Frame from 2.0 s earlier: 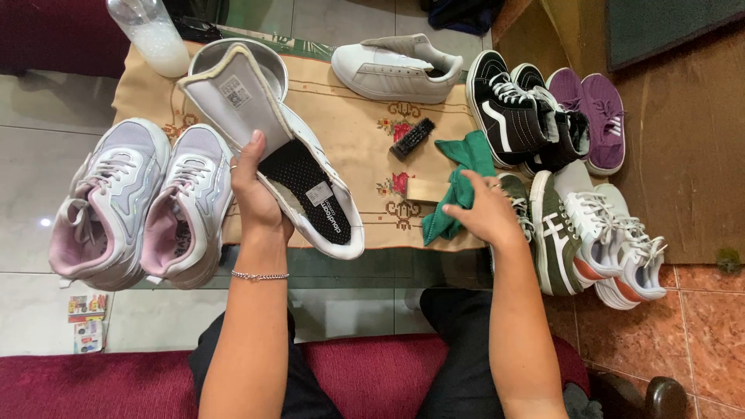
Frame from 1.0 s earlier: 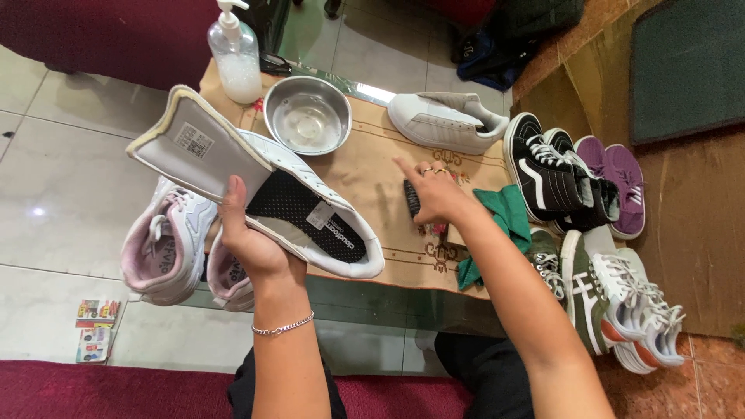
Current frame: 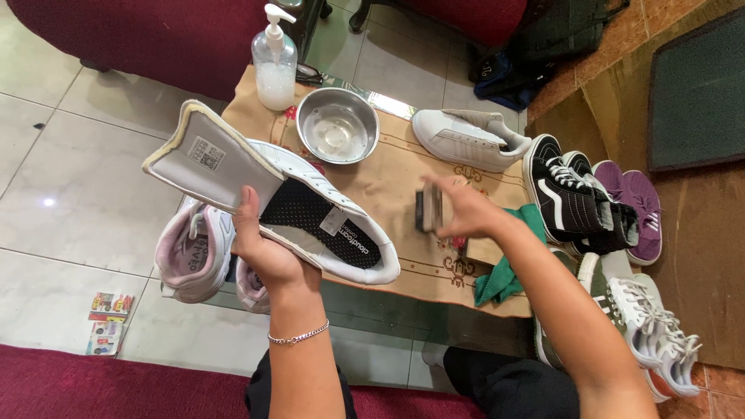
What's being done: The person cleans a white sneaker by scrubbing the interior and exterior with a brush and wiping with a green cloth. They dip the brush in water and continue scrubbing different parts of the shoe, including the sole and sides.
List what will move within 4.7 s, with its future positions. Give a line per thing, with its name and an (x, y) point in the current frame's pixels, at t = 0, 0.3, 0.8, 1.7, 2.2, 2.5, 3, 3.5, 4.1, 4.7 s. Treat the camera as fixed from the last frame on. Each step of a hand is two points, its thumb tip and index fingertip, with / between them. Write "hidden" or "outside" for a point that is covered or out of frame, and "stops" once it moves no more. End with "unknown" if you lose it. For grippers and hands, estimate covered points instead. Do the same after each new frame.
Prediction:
white sneaker with black insole: (305, 216) (302, 216) (281, 214) (324, 219) (395, 247) (442, 286) (430, 310) (403, 293) stops
wooden brush with black bristles: (430, 209) (395, 125) (338, 131) (385, 86) (489, 145) (498, 304) (506, 290) (476, 278) (467, 235) (470, 227)
left hand: (244, 183)/(254, 161) (246, 194)/(254, 161) (215, 195)/(231, 160) (284, 178)/(273, 153) (417, 198)/(396, 194) (487, 237)/(456, 249) (478, 269)/(447, 276) (425, 250)/(423, 247) (425, 242)/(427, 243) (420, 241)/(422, 243)
right hand: (446, 234)/(422, 173) (382, 148)/(417, 87) (326, 142)/(356, 107) (372, 99)/(408, 83) (476, 174)/(526, 157) (488, 342)/(520, 325) (493, 322)/(527, 304) (465, 309)/(496, 291) (452, 257)/(482, 244) (457, 249)/(486, 236)

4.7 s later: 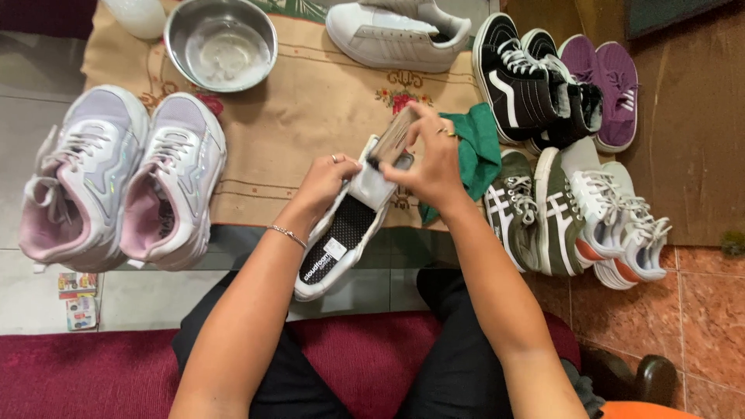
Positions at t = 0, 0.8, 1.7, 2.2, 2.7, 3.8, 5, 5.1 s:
wooden brush with black bristles: (393, 139) (382, 159) (399, 170) (382, 205) (395, 145) (392, 186) (375, 172) (377, 171)
left hand: (359, 165)/(363, 168) (359, 173)/(367, 164) (359, 174)/(363, 158) (358, 174)/(363, 158) (359, 174)/(367, 152) stops
right hand: (384, 167)/(412, 146) (385, 185)/(409, 163) (395, 195)/(423, 175) (382, 245)/(410, 207) (387, 173)/(418, 156) (398, 215)/(412, 180) (371, 205)/(391, 179) (370, 200)/(397, 177)

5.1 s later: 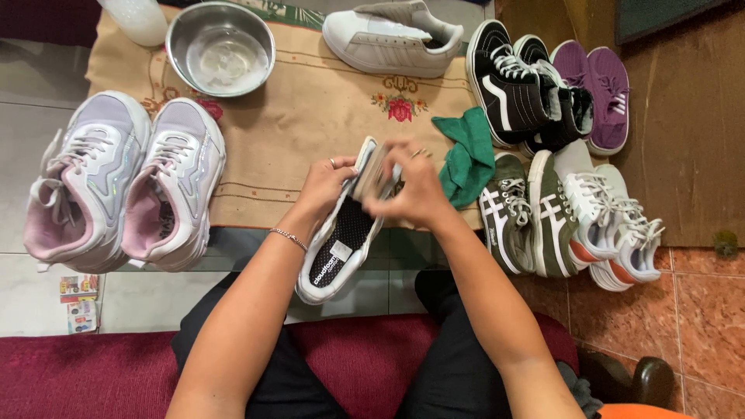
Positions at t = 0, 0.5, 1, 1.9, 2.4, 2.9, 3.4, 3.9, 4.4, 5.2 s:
wooden brush with black bristles: (372, 173) (391, 164) (388, 189) (380, 155) (381, 174) (391, 185) (387, 182) (377, 166) (379, 161) (447, 132)
right hand: (366, 202)/(391, 179) (386, 185)/(416, 166) (390, 217)/(412, 188) (380, 181)/(401, 153) (388, 197)/(404, 168) (393, 208)/(411, 174) (390, 204)/(411, 176) (372, 194)/(399, 168) (374, 189)/(403, 165) (428, 149)/(467, 142)

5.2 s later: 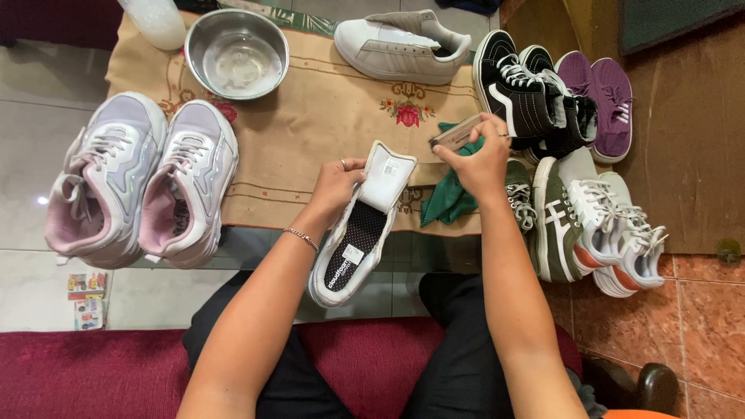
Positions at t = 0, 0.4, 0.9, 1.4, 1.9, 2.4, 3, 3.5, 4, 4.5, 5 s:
wooden brush with black bristles: (458, 134) (438, 138) stops
green cloth: (452, 186) (465, 169) (475, 148) (371, 166) (374, 167) (384, 168) (385, 164) (397, 167) (391, 170) stops
left hand: (366, 177)/(374, 163) (367, 176)/(374, 162) (366, 175)/(373, 162) (351, 154)/(362, 153) (371, 161)/(371, 158) (370, 168)/(361, 151) (362, 185)/(363, 155) (397, 167)/(388, 162) (389, 165)/(382, 163) (386, 207)/(376, 161) (390, 171)/(372, 169)
right hand: (437, 151)/(476, 144) (469, 168)/(501, 142) (502, 145)/(502, 132) (375, 196)/(377, 177) (390, 195)/(411, 176) (425, 175)/(441, 171) (387, 170)/(406, 146) (400, 169)/(400, 161) (393, 168)/(391, 157) (373, 198)/(389, 159) (400, 174)/(398, 170)

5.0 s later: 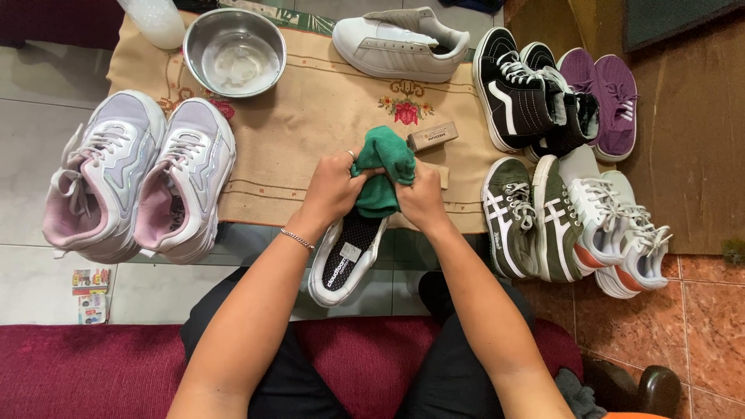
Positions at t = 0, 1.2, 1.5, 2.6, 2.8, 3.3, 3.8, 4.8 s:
white sneaker with black insole: (355, 236) (357, 224) (352, 228) (360, 216) (358, 215) (357, 215) (367, 215) (407, 217)
green cloth: (382, 166) (363, 166) (365, 185) (502, 166) stops
left hand: (384, 169)/(367, 167) (352, 153)/(356, 161) (348, 146)/(351, 159) (351, 143)/(353, 149) (348, 142)/(352, 147) (342, 141)/(340, 133) (346, 146)/(346, 140) (412, 186)/(392, 168)
right hand: (396, 173)/(394, 169) (374, 191)/(379, 158) (351, 224)/(361, 202) (524, 142)/(542, 132) (526, 146)/(577, 129) (365, 200)/(384, 152) (388, 199)/(387, 151) (427, 182)/(430, 166)

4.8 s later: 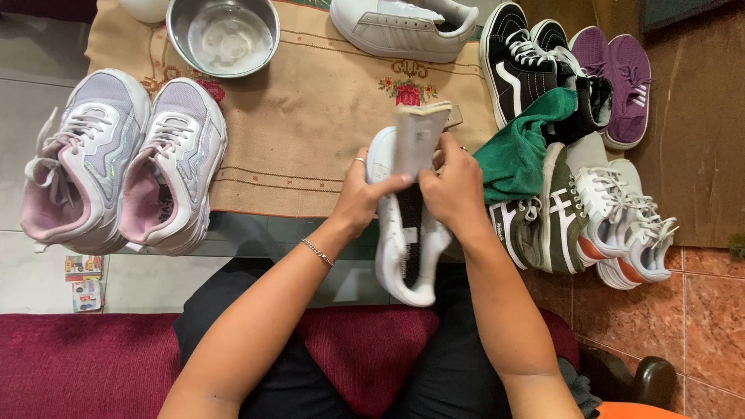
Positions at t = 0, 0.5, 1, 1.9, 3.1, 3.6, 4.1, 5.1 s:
white sneaker with black insole: (407, 209) (367, 180) (382, 187) (388, 202) (268, 121) (250, 106) (257, 110) (265, 110)
left hand: (413, 178)/(392, 158) (351, 129)/(340, 127) (353, 152)/(371, 142) (361, 160)/(374, 145) (151, 98)/(192, 63) (122, 91)/(163, 52) (150, 94)/(169, 65) (145, 86)/(172, 51)
right hand: (428, 173)/(432, 156) (359, 230)/(372, 139) (416, 191)/(393, 140) (422, 198)/(375, 161) (495, 128)/(506, 112) unknown

